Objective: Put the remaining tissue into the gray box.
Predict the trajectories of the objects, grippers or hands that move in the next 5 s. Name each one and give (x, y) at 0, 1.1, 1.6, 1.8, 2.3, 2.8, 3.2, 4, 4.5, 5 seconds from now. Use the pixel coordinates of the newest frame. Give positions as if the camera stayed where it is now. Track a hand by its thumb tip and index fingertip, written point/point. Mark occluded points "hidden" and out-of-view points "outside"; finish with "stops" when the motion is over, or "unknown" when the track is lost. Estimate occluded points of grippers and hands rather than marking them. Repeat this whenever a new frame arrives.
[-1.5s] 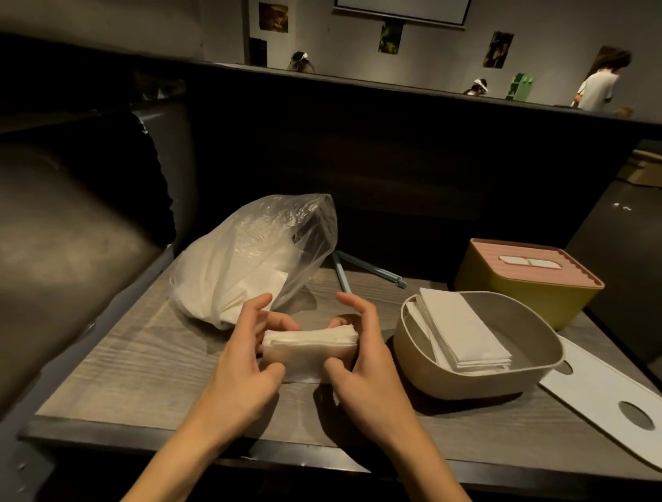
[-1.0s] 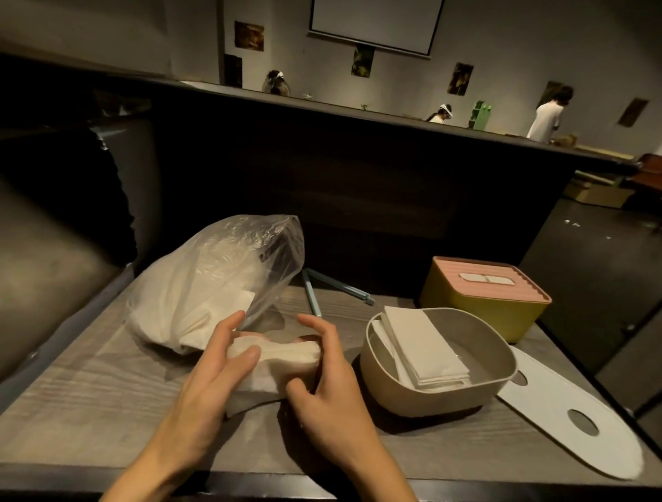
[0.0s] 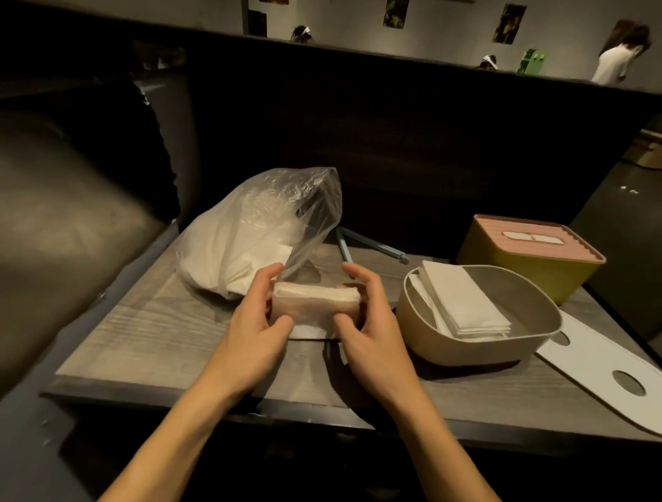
stack of folded white tissues: (316, 306) (454, 278) (456, 298) (458, 297) (449, 301) (451, 295) (454, 296) (462, 297) stops
clear plastic bag: (259, 232) (259, 232) (259, 232) (259, 232) (259, 232) (259, 232) (259, 232) (247, 243) (261, 250) (253, 245)
left hand: (289, 316)/(293, 266) (442, 237)/(433, 211) (448, 264)/(445, 263) (462, 273)/(460, 275) (452, 285)/(443, 288) (452, 282)/(447, 287) (389, 262)/(394, 259) (245, 167)/(248, 170) (250, 178)/(270, 172) (231, 183)/(251, 191)
right hand: (343, 320)/(342, 267) (491, 269)/(488, 256) (485, 293)/(482, 282) (466, 314)/(459, 311) (451, 313)/(455, 327) (448, 311)/(443, 314) (405, 274)/(395, 277) (258, 271)/(275, 274) (236, 258)/(260, 244) (207, 251)/(225, 223)

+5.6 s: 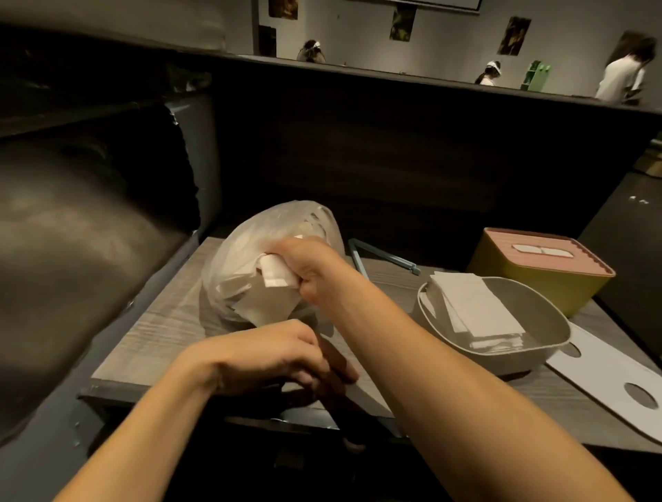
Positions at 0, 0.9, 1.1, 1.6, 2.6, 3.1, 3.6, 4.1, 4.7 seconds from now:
stack of folded white tissues: (271, 288) (326, 324) (326, 323) (332, 323) (315, 314) (314, 334) (301, 313) (324, 329) (309, 322)
left hand: (329, 378)/(349, 390) (314, 282)/(342, 304) (315, 300)/(330, 302) (321, 296)/(336, 302) (289, 289)/(303, 283) (324, 322)/(337, 311) (284, 296)/(291, 287) (321, 304)/(337, 301) (296, 285)/(330, 293)
right hand: (256, 250)/(271, 249) (340, 308)/(342, 287) (356, 296)/(346, 288) (356, 289)/(351, 281) (342, 313)/(344, 279) (329, 319)/(344, 278) (335, 310)/(345, 275) (354, 296)/(360, 271) (332, 306)/(344, 283)

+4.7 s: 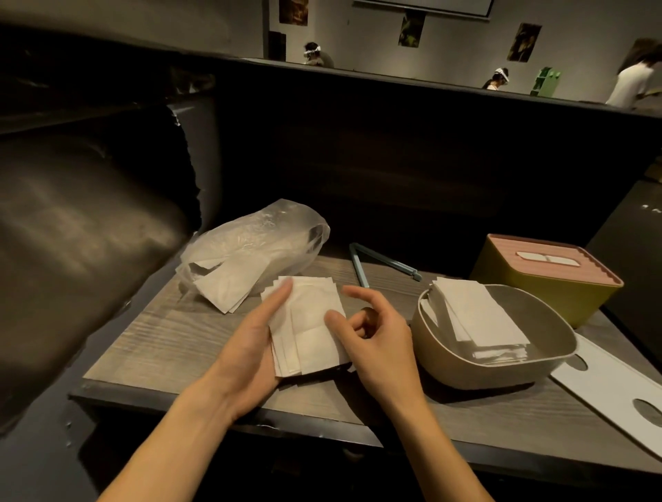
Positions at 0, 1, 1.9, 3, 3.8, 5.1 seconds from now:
stack of folded white tissues: (307, 326) (233, 208) (253, 320) (256, 314) (303, 314) (296, 314)
clear plastic bag: (253, 254) (267, 269) (251, 245) (258, 239) (269, 246) (269, 246)
left hand: (295, 288)/(329, 297) (230, 205)/(236, 198) (250, 309)/(262, 302) (251, 299)/(257, 289) (296, 291)/(317, 288) (305, 298)/(316, 292)
right hand: (331, 310)/(344, 287) (313, 303)/(313, 321) (272, 260)/(267, 260) (281, 240)/(284, 166) (320, 303)/(344, 249) (328, 293)/(312, 308)

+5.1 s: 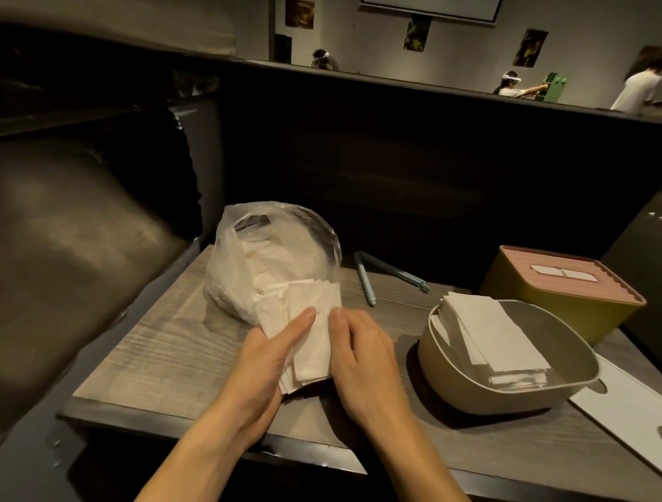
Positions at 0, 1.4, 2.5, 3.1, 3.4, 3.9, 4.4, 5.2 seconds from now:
stack of folded white tissues: (303, 331) (337, 340) (340, 342) (335, 341) (330, 340) (336, 342) (513, 300) (558, 352)
left hand: (313, 315)/(324, 308) (311, 291)/(298, 283) (314, 351)/(308, 291) (316, 344)/(305, 291) (313, 342)/(288, 281) (310, 313)/(305, 295) (487, 262)/(487, 264) (539, 317)/(542, 295)
right hand: (337, 309)/(319, 325) (354, 366)/(357, 297) (366, 356)/(359, 331) (365, 347)/(370, 296) (357, 342)/(370, 296) (363, 341)/(370, 309) (545, 303)/(542, 276) (587, 355)/(588, 351)

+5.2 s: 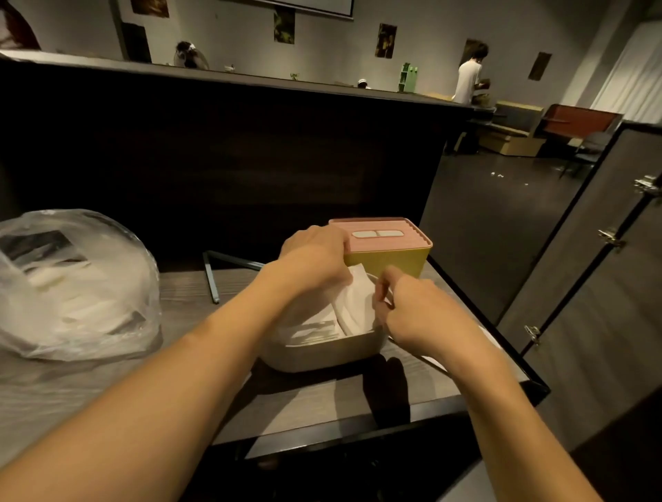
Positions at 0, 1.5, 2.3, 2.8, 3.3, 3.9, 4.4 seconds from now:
stack of folded white tissues: (357, 300) (340, 316) stops
loose bunch of crumpled white tissues: hidden hidden (64, 299) (66, 298) (53, 292) (43, 286) (34, 281)
clear plastic bag: (74, 285) (74, 285) (69, 298) (80, 290) (72, 285) (36, 293) (30, 294)
left hand: (350, 274)/(349, 255) (321, 255)/(331, 261) (35, 315)/(2, 261) (33, 315)/(21, 272) (21, 293)/(8, 253) (10, 264)/(2, 264) (1, 255)/(11, 255)
right hand: (375, 297)/(376, 293) (346, 265)/(332, 253) (77, 317)/(94, 272) (67, 315)/(87, 275) (31, 307)/(57, 260) (45, 271)/(50, 271) (64, 249)/(51, 232)

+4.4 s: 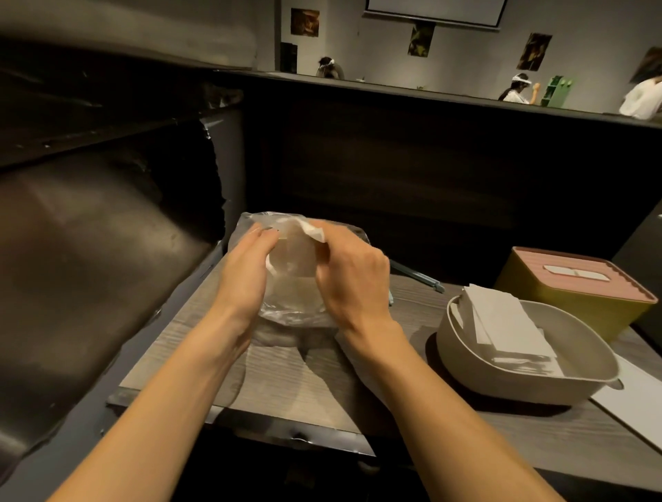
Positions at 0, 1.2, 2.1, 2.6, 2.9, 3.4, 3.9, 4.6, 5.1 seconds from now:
loose bunch of crumpled white tissues: (297, 259) (342, 320) (338, 316) (339, 311) (340, 311) (329, 308) (329, 308) (329, 309) (338, 310)
left hand: (281, 234)/(295, 236) (291, 260)/(355, 282) (344, 325)/(344, 309) (323, 296)/(341, 286) (307, 281)/(337, 280) (312, 275)/(348, 286) (306, 284)/(333, 286) (299, 273)/(341, 282) (333, 298)/(356, 297)
right hand: (320, 237)/(309, 222) (373, 278)/(361, 298) (416, 278)/(409, 267) (394, 290)/(389, 280) (382, 295)/(398, 263) (358, 274)/(359, 275) (368, 314)/(369, 303) (360, 304)/(365, 301) (386, 286)/(390, 281)

